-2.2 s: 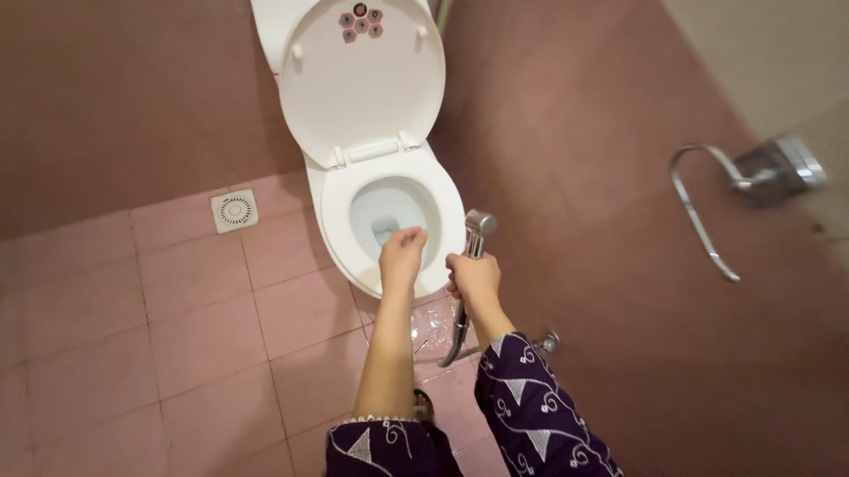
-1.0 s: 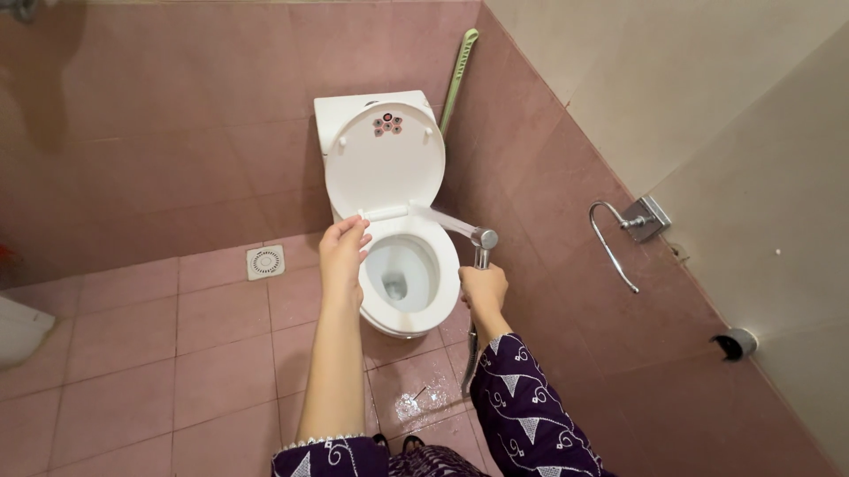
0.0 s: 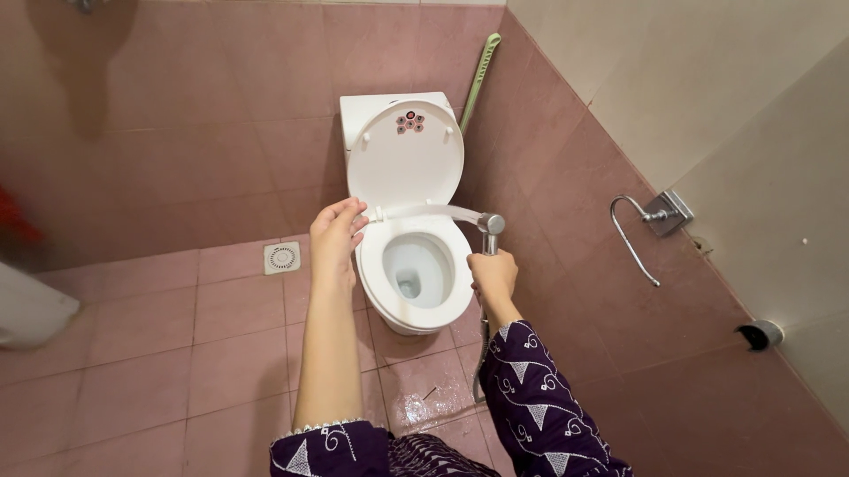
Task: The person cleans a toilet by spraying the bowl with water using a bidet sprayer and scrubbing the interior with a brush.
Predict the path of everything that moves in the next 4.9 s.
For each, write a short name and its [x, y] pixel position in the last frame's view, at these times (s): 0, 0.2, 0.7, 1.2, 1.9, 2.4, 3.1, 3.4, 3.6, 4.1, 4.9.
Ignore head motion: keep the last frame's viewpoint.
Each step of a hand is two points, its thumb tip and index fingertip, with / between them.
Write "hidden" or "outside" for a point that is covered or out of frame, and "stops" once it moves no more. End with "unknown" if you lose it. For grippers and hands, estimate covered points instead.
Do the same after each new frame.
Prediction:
chrome bidet sprayer: [491, 241] [496, 242] [506, 245] [520, 233] [501, 225] [489, 229] [480, 230] [474, 236] [466, 244] [466, 253] [463, 289]
left hand: [353, 203]/[357, 200] [355, 203]/[359, 201] [374, 206]/[375, 206] [380, 204]/[381, 204] [381, 203]/[381, 201] [379, 203]/[379, 202] [376, 207]/[377, 207] [377, 207]/[377, 206] [375, 211]/[376, 212] [377, 227]/[379, 226] [395, 246]/[397, 246]
right hand: [476, 259]/[476, 264] [479, 260]/[480, 266] [488, 262]/[490, 268] [499, 249]/[501, 254] [485, 247]/[488, 252] [479, 255]/[481, 258] [474, 257]/[475, 260] [471, 266]/[471, 268] [468, 276]/[469, 278] [462, 280]/[465, 284] [467, 316]/[465, 320]

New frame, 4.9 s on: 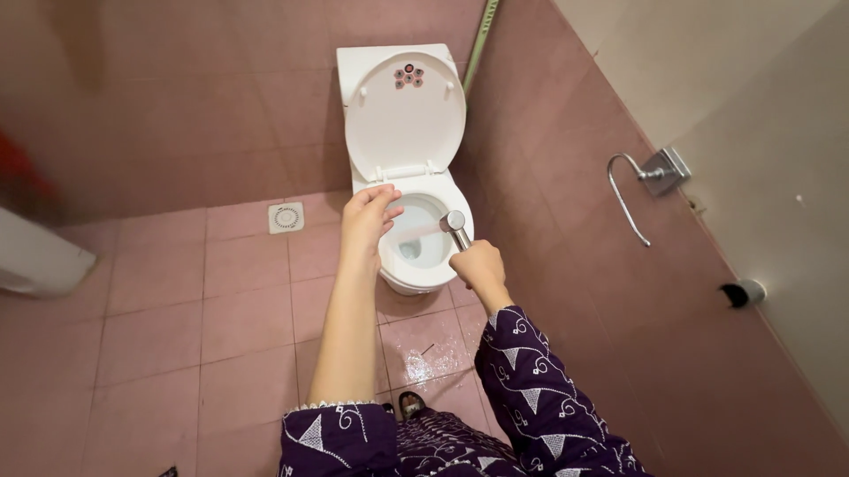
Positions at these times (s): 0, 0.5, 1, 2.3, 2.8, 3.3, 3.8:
chrome bidet sprayer: [459, 236] [482, 257] [488, 261] [518, 214] [508, 213] [485, 210] [480, 209]
left hand: [389, 187]/[392, 188] [423, 198]/[426, 199] [429, 201]/[433, 201] [425, 172]/[425, 174] [409, 169]/[411, 171] [403, 170]/[404, 171] [403, 171]/[403, 172]
right hand: [462, 261]/[461, 265] [486, 282]/[483, 281] [489, 288]/[487, 282] [507, 233]/[508, 237] [494, 230]/[495, 237] [475, 230]/[476, 231] [468, 231]/[471, 235]

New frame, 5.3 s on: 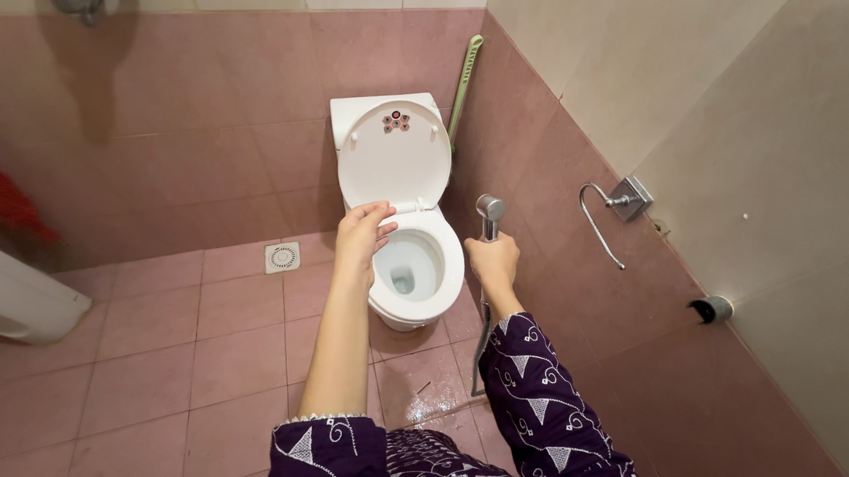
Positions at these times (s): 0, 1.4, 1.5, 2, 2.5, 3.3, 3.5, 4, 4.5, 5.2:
chrome bidet sprayer: [490, 225] [491, 219] [482, 221] [476, 203] [483, 189] [474, 189] [463, 195] [482, 207] [473, 206] [472, 207]
left hand: [383, 203]/[386, 204] [375, 197]/[378, 199] [373, 194]/[377, 195] [362, 171]/[365, 172] [355, 163]/[360, 164] [358, 174]/[362, 169] [363, 178]/[368, 173] [367, 186]/[372, 178] [359, 182]/[364, 178] [346, 184]/[353, 181]
right hand: [471, 241]/[477, 250] [471, 233]/[479, 245] [463, 236]/[468, 244] [456, 220]/[464, 229] [462, 203]/[471, 214] [453, 205]/[463, 214] [447, 216]/[451, 222] [467, 227]/[467, 231] stops

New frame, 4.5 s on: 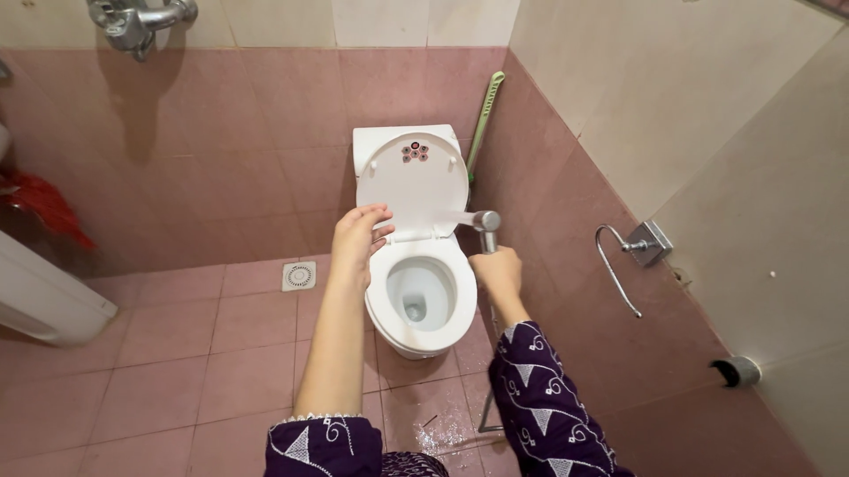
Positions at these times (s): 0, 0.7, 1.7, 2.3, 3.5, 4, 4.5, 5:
chrome bidet sprayer: [488, 238] [488, 239] [489, 232] [486, 229] [460, 219] [463, 220] [462, 204] [463, 206]
left hand: [377, 211]/[383, 207] [365, 212]/[372, 210] [377, 213]/[384, 209] [367, 215]/[374, 211] [291, 227]/[302, 221] [283, 236]/[294, 228] [295, 213]/[309, 213] [317, 199]/[329, 200]
right hand: [477, 260]/[479, 261] [475, 261]/[479, 260] [471, 249]/[476, 258] [469, 240]/[476, 249] [439, 231]/[446, 243] [440, 231]/[450, 237] [433, 215]/[443, 226] [439, 221]/[447, 227]

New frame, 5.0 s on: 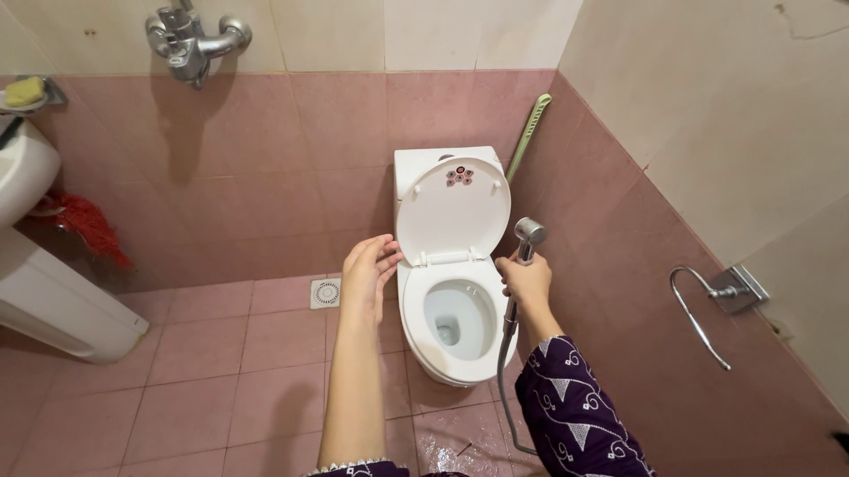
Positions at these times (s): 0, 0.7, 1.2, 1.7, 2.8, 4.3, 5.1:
chrome bidet sprayer: [527, 246] [540, 261] [554, 272] [556, 284] stops
left hand: [380, 238]/[390, 238] [402, 235]/[410, 235] [418, 246]/[425, 245] [422, 249]/[430, 248] [434, 241]/[441, 241] stops
right hand: [500, 260]/[508, 267] [519, 272]/[527, 282] [530, 283]/[539, 295] [534, 297]/[540, 306] [534, 292]/[542, 300] [537, 300]/[540, 306] [539, 303]/[542, 308]

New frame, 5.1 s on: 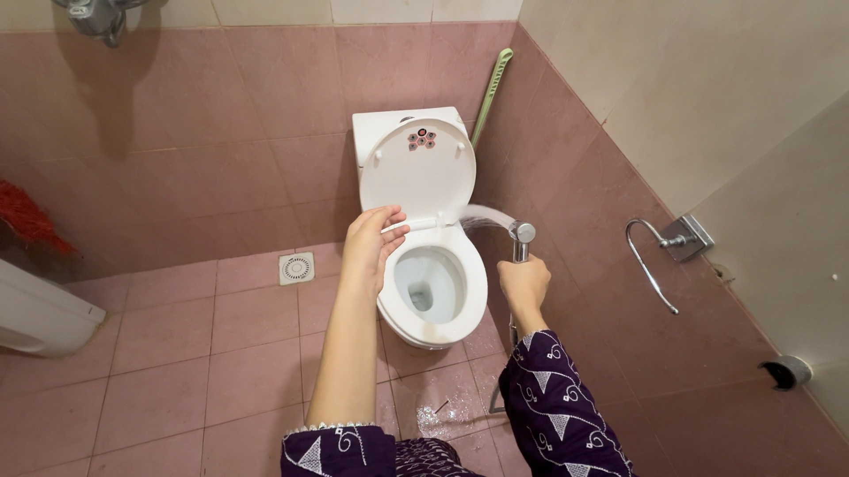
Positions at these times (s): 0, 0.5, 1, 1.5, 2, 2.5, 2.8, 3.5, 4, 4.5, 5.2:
chrome bidet sprayer: [521, 248] [510, 245] [498, 236] [485, 233] [477, 223] [470, 236] [472, 236] [480, 235] [484, 235] [497, 235] [502, 229]
right hand: [508, 266]/[511, 271] [493, 264]/[498, 269] [484, 257]/[488, 263] [473, 255]/[479, 262] [466, 247]/[474, 251] [465, 258]/[467, 262] [468, 257]/[468, 261] [472, 259]/[474, 259] [476, 258]/[478, 262] [490, 258]/[490, 259] [489, 247]/[492, 254]

